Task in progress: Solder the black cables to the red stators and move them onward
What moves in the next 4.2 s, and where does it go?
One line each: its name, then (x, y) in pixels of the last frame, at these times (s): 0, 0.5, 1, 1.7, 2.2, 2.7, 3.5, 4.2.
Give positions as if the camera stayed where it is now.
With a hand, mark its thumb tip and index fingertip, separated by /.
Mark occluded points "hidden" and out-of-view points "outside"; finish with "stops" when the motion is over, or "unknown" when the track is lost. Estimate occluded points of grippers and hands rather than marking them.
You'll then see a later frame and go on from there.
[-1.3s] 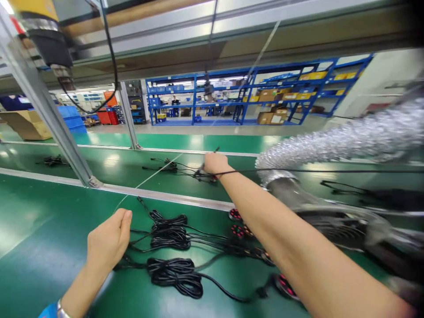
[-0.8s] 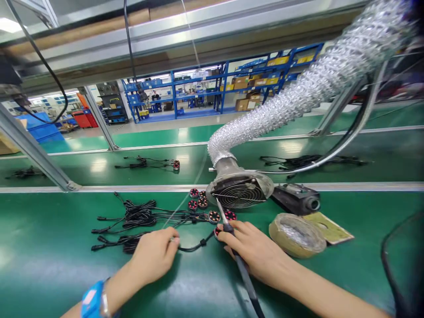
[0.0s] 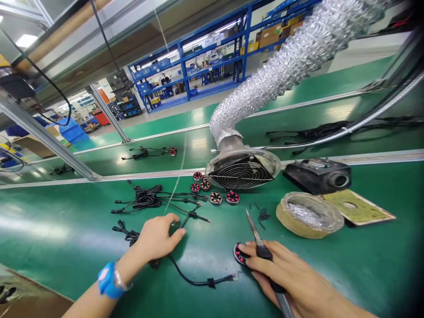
soldering iron: (267, 261) (274, 262) (285, 271) (277, 270) (267, 267) (277, 267) (277, 269) (287, 262)
red ring stator: hidden (264, 265) (262, 273) (257, 274) (252, 269) (263, 271) (262, 270) (264, 266)
red ring stator: (242, 254) (245, 253) (252, 231) stops
bundled black cable: (152, 259) (152, 259) (153, 256) (154, 252) (156, 250) (155, 250) (160, 248) (157, 250)
bundled black cable: (134, 238) (141, 239) (146, 238) stops
thin solder wire: (181, 168) (196, 160) (206, 150) (201, 146) (192, 150) (205, 133) (183, 156) (195, 149)
left hand: (180, 229)/(177, 222) (202, 237)/(203, 229) (233, 253)/(242, 248) (247, 260)/(243, 268) (242, 256)/(236, 268) (242, 267)/(246, 270) (256, 274)/(247, 279) (238, 272)/(240, 276)
right hand: (263, 268)/(244, 263) (267, 268)/(250, 250) (274, 286)/(260, 261) (268, 285)/(255, 256) (256, 278)/(251, 259) (279, 284)/(261, 265) (276, 280)/(261, 264) (278, 279)/(264, 252)

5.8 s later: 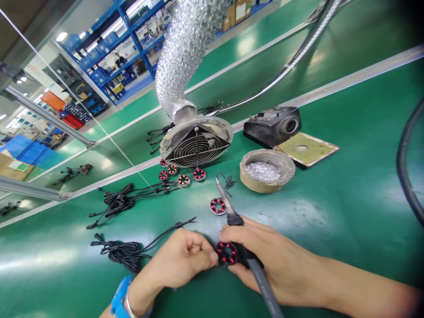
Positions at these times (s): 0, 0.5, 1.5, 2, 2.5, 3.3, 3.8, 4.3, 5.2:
soldering iron: (243, 243) (242, 242) (242, 241) (243, 241) (233, 237) (236, 232) (235, 231) (240, 238) (235, 231)
red ring stator: (227, 253) (228, 252) (222, 249) (219, 247) (214, 251) (224, 245) (218, 245) (217, 243) (222, 238)
bundled black cable: (129, 261) (131, 260) (123, 274) (130, 272) (124, 279) (130, 268) (128, 267) (130, 264) (134, 261)
thin solder wire: (119, 148) (133, 142) (146, 156) (140, 125) (122, 127) (138, 134) (136, 132) (127, 143) (134, 145)
left hand: (226, 258)/(212, 268) (215, 245)/(210, 253) (152, 236)/(149, 240) (206, 249)/(209, 256) (211, 241)/(213, 262) (209, 232)/(212, 247) (213, 241)/(213, 252) (216, 234)/(211, 246) (207, 234)/(203, 241)

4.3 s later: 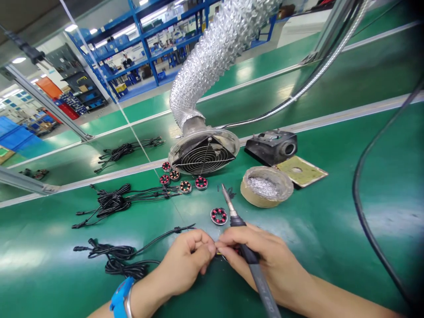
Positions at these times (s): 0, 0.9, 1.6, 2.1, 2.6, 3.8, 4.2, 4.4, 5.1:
soldering iron: (246, 248) (241, 241) (280, 250) (277, 251) (276, 273) (242, 251) (244, 249) (243, 249) (235, 248)
red ring stator: (223, 253) (228, 248) (227, 246) (227, 246) (227, 246) (223, 250) (227, 247) (227, 248) (224, 243)
bundled black cable: (127, 269) (131, 266) (131, 266) (130, 265) (131, 265) (127, 264) (131, 265) (131, 265) (136, 265)
thin solder wire: (138, 141) (144, 144) (149, 148) (150, 149) (150, 149) (148, 150) (143, 150) (142, 150) (138, 153)
left hand: (219, 243)/(212, 255) (208, 242)/(204, 250) (206, 242)/(205, 251) (206, 244)/(205, 252) (207, 243)/(206, 252) (211, 248)/(208, 259) (217, 242)/(209, 257) (215, 244)/(208, 255) (213, 240)/(205, 253)
right hand: (225, 242)/(222, 248) (229, 236)/(215, 234) (256, 245)/(247, 245) (257, 248)/(248, 249) (259, 268)/(244, 261) (228, 245)/(215, 247) (229, 249)/(219, 244) (231, 250)/(218, 242) (227, 246)/(209, 234)

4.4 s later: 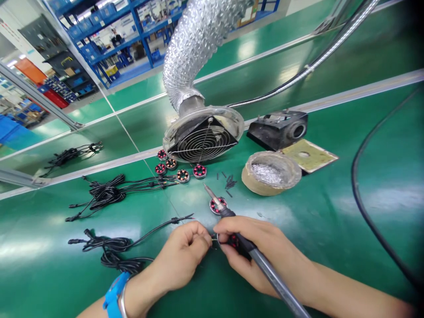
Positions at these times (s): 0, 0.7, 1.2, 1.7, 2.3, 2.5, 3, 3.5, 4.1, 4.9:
soldering iron: (244, 241) (235, 240) (306, 264) (302, 261) (312, 267) (312, 257) (254, 255) (251, 259) (245, 240) (300, 270)
left hand: (214, 235)/(206, 247) (212, 231)/(203, 244) (210, 234)/(204, 245) (209, 235)/(207, 245) (211, 235)/(206, 246) (213, 233)/(205, 245) (215, 239)/(210, 255) (221, 238)/(209, 256) (216, 232)/(202, 245) (212, 232)/(205, 246)
right hand: (230, 242)/(217, 235) (226, 237)/(207, 226) (270, 252)/(247, 238) (275, 258)/(258, 258) (277, 259)/(261, 254) (270, 243)/(253, 227) (234, 242)/(219, 246) (233, 246)/(218, 249) (230, 237)/(216, 231) (274, 255)/(253, 254)

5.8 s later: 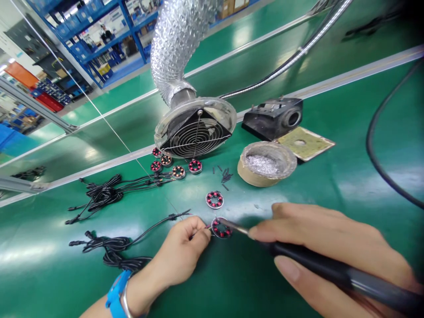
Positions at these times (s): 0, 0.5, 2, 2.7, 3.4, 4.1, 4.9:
soldering iron: (311, 261) hidden (248, 239) (222, 227) (225, 227) (234, 213) (233, 228)
red ring stator: (221, 228) (220, 229) (238, 278) stops
red ring stator: (215, 200) (215, 200) (215, 200) (208, 227) (210, 228) (217, 221) (211, 221)
bundled black cable: (124, 261) (113, 265) (109, 262) stops
thin solder wire: (119, 138) (118, 137) (122, 129) (136, 128) (128, 125) (149, 110) (113, 122)
left hand: (213, 227)/(201, 241) (206, 222)/(206, 238) (190, 220)/(192, 221) (197, 221)/(196, 230) (202, 231)/(197, 239) (189, 227)/(187, 231) (199, 230)/(203, 241)

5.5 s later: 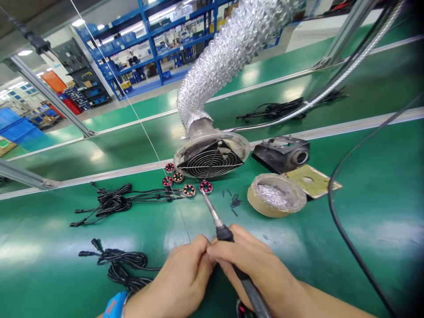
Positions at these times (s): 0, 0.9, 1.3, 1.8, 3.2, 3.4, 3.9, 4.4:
soldering iron: (238, 265) (275, 250) (280, 248) (276, 256) (242, 252) (243, 248) (240, 246) (238, 249)
red ring stator: (215, 245) (226, 242) (226, 242) (226, 242) hidden hidden hidden hidden
thin solder wire: (147, 135) (145, 145) (148, 147) (148, 146) (143, 146) (142, 147) (143, 146) (140, 149)
left hand: (214, 253)/(212, 267) (208, 235)/(207, 242) (207, 234)/(207, 242) (211, 231)/(209, 243) (215, 237)/(215, 259) (215, 236)/(213, 255) (217, 246)/(216, 257) (217, 238)/(208, 253)
right hand: (224, 255)/(211, 257) (251, 243)/(233, 223) (258, 242)/(248, 240) (256, 251)/(244, 248) (225, 245)/(215, 243) (226, 245)/(218, 241) (222, 240)/(210, 239) (227, 241)/(212, 241)

